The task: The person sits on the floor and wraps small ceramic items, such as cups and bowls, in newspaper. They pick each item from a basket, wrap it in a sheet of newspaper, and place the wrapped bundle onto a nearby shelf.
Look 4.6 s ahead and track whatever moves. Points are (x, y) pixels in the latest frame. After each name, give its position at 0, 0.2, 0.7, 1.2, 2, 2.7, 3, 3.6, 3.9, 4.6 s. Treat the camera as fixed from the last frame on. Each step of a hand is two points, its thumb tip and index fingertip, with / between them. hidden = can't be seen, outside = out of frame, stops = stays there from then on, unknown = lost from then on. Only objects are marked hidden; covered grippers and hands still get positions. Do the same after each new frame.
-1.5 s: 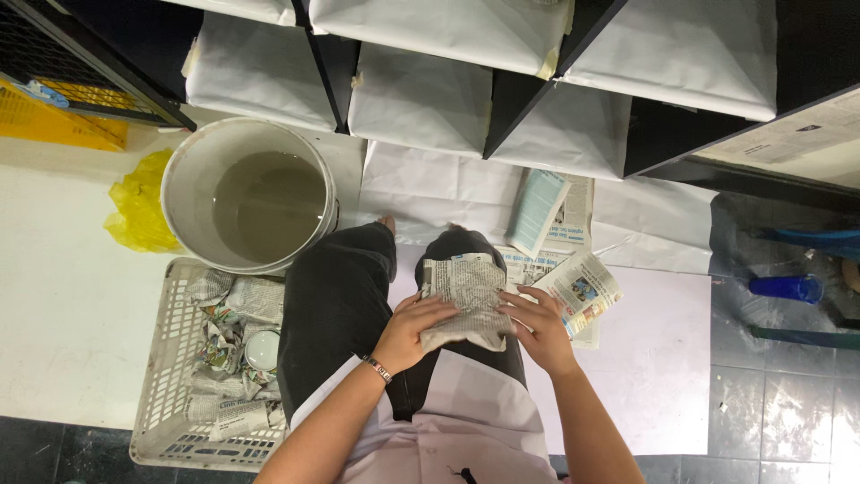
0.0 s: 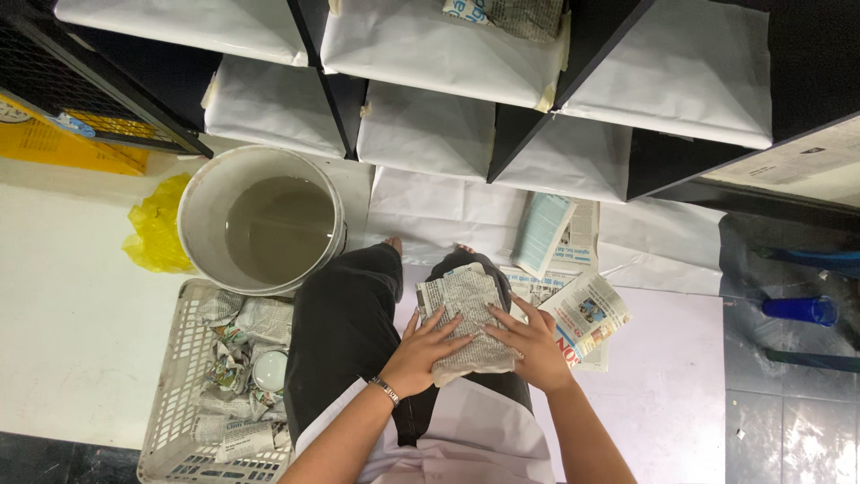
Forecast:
newspaper sheet with dense print: (464, 320) (467, 314) (466, 311) (466, 309) (440, 240) outside outside outside stops
left hand: (458, 369)/(473, 338) (456, 357)/(463, 341) (440, 313)/(433, 319) (436, 309)/(423, 310) (373, 288)/(365, 265) (398, 319)/(395, 303) (405, 316)/(403, 303) (352, 304)/(355, 292) (293, 365)/(296, 362) (319, 335)/(304, 324)
right hand: (510, 350)/(489, 328) (497, 345)/(488, 337) (487, 315)/(501, 301) (488, 315)/(512, 293) (476, 234)/(488, 191) (507, 12)/outside (479, 12)/outside (458, 133)/(458, 116) (344, 368)/(325, 364) (296, 370)/(282, 360)

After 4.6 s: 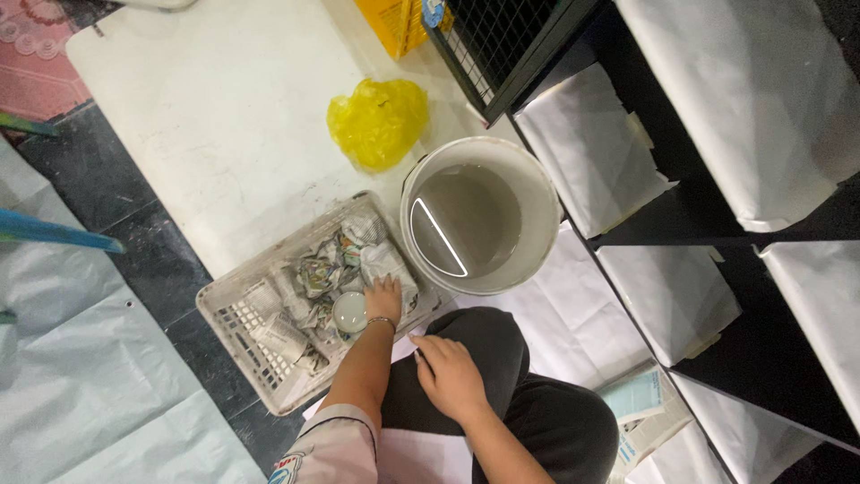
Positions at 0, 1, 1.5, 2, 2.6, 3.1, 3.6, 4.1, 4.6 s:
newspaper sheet with blue headline and photo: (386, 266) (380, 263) (384, 264) (397, 311) (617, 481) outside (589, 478) (583, 469) (616, 456)
left hand: (398, 296)/(395, 275) (404, 296)/(411, 271) (404, 288)/(411, 267) (404, 328)/(389, 295) outside (580, 460)/(595, 427) (571, 420)/(604, 440) (544, 400)/(570, 409) (500, 377)/(510, 361)
right hand: (419, 359)/(415, 339) (417, 360)/(408, 341) (427, 362)/(416, 343) (452, 359)/(451, 338) (594, 456)/(569, 419) outside/(598, 438) (586, 465)/(567, 435) (611, 470)/(572, 436) (651, 482)/(623, 450)

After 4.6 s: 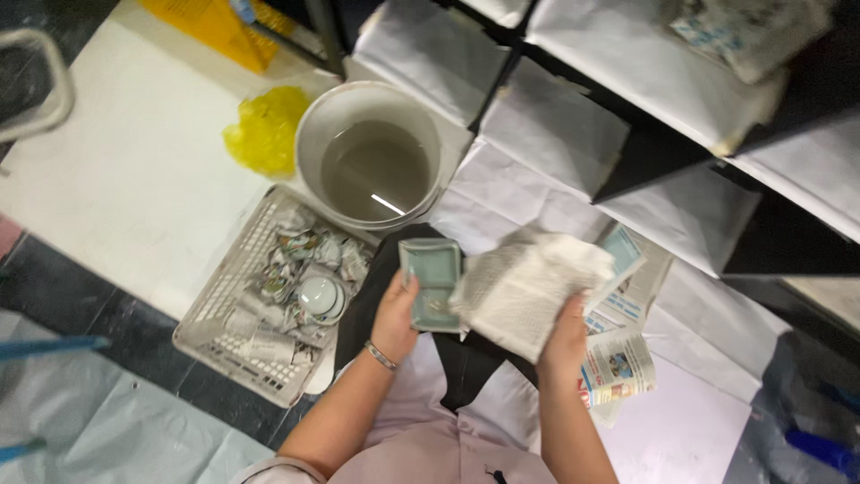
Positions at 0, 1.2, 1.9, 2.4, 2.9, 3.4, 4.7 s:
newspaper sheet with blue headline and photo: (528, 289) (532, 280) (520, 286) (484, 346) (520, 349) (528, 329) (549, 313)
green rectangular ceramic dish: (431, 284) (306, 330) (310, 333) (306, 324) stops
left hand: (414, 280)/(422, 264) (305, 333)/(298, 336) (305, 315)/(291, 310) (478, 315)/(489, 275) (485, 278)/(487, 270) (505, 303)/(500, 279) (503, 327)/(502, 323)
right hand: (578, 300)/(556, 291) (566, 280)/(548, 268) (560, 291)/(541, 278) (501, 315)/(484, 309) (599, 317)/(554, 286) (557, 328)/(562, 317) (574, 375)/(571, 338)

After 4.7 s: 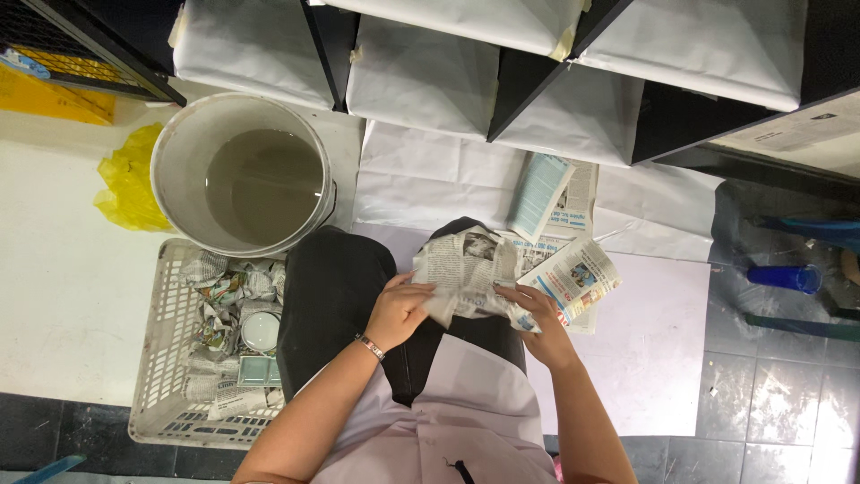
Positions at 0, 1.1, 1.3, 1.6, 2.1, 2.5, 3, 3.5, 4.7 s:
newspaper sheet with blue headline and photo: (470, 276) (459, 280) (459, 277) (460, 279) (456, 287) (459, 291) (456, 288) (463, 288) (468, 276)
left hand: (430, 308)/(430, 304) (410, 261)/(416, 264) (413, 261)/(419, 265) (426, 261)/(429, 253) (418, 258)/(419, 252) (416, 260)/(423, 256) (418, 261)/(417, 254) (417, 259)/(418, 257) (502, 316)/(496, 275)
right hand: (513, 326)/(498, 293) (509, 269)/(504, 268) (507, 264)/(501, 263) (499, 267)/(500, 269) (495, 282)/(498, 271) (498, 276)/(505, 269) (502, 265)/(503, 262) (512, 262)/(516, 257) (519, 264)/(531, 248)

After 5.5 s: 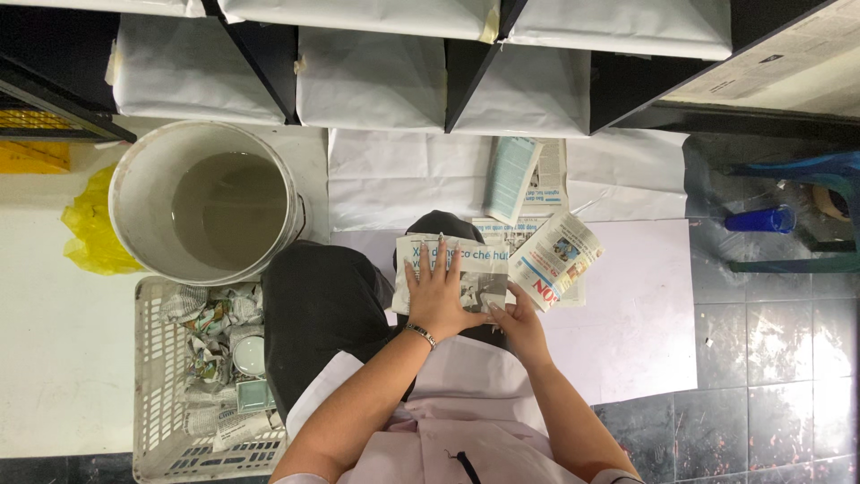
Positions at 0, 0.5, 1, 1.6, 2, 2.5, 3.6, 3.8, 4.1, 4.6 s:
newspaper sheet with blue headline and photo: (453, 277) (471, 270) (460, 280) (452, 279) (450, 279) (448, 277) (465, 248) (434, 118) outside outside
left hand: (491, 322)/(454, 249) (473, 334)/(466, 283) (437, 320)/(452, 311) (412, 288)/(405, 303) (427, 281)/(413, 297) (460, 301)/(467, 272) (431, 282)/(396, 251) (397, 276)/(421, 268) (422, 283)/(435, 277) (432, 288)/(439, 277)
right hand: (494, 308)/(502, 283) (492, 324)/(497, 306) (512, 301)/(520, 262) (483, 288)/(485, 284) (473, 267)/(480, 269) (480, 276)/(484, 248) (496, 246)/(503, 210) (501, 134)/(494, 117) outside outside

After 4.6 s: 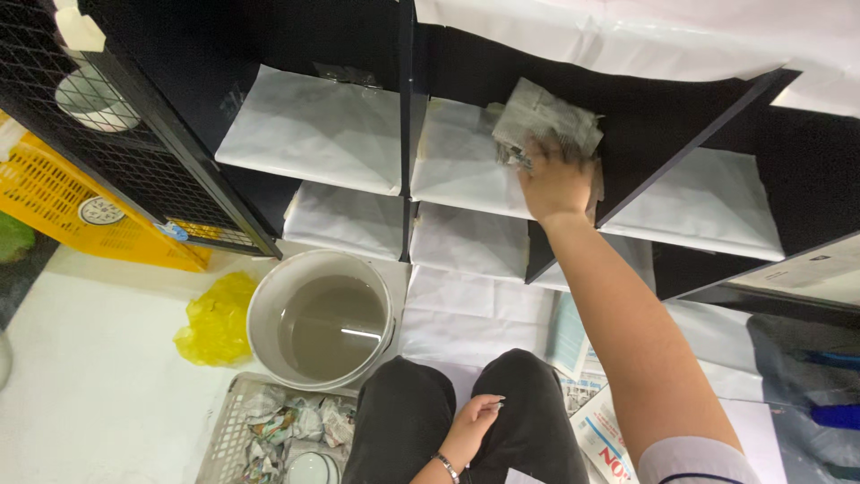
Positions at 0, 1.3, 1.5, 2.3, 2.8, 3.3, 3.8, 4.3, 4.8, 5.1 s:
newspaper sheet with blue headline and photo: (547, 124) hidden hidden hidden hidden hidden (543, 157) (543, 157) (543, 157) (556, 136)
crumpled newspaper bundle with colored print: (257, 465) (257, 465) (257, 465) (257, 475) (258, 479) (258, 480) (260, 450) (448, 409) (452, 417) (452, 418)
left hand: (495, 409)/(502, 400) (290, 480)/(291, 482) (302, 476)/(287, 483) (298, 460)/(267, 462) (288, 465)/(266, 469) (279, 481)/(253, 475) (264, 475)/(246, 467) (417, 420)/(420, 396) (420, 429)/(426, 407) (422, 429)/(425, 403)
right hand: (523, 167)/(535, 134) (358, 471)/(335, 450) (338, 446)/(326, 423) (372, 408)/(359, 392) (379, 408)/(368, 400) (365, 397)/(353, 389) (375, 395)/(365, 382) (484, 299)/(481, 275) (518, 237)/(518, 193) (534, 187)/(543, 132)

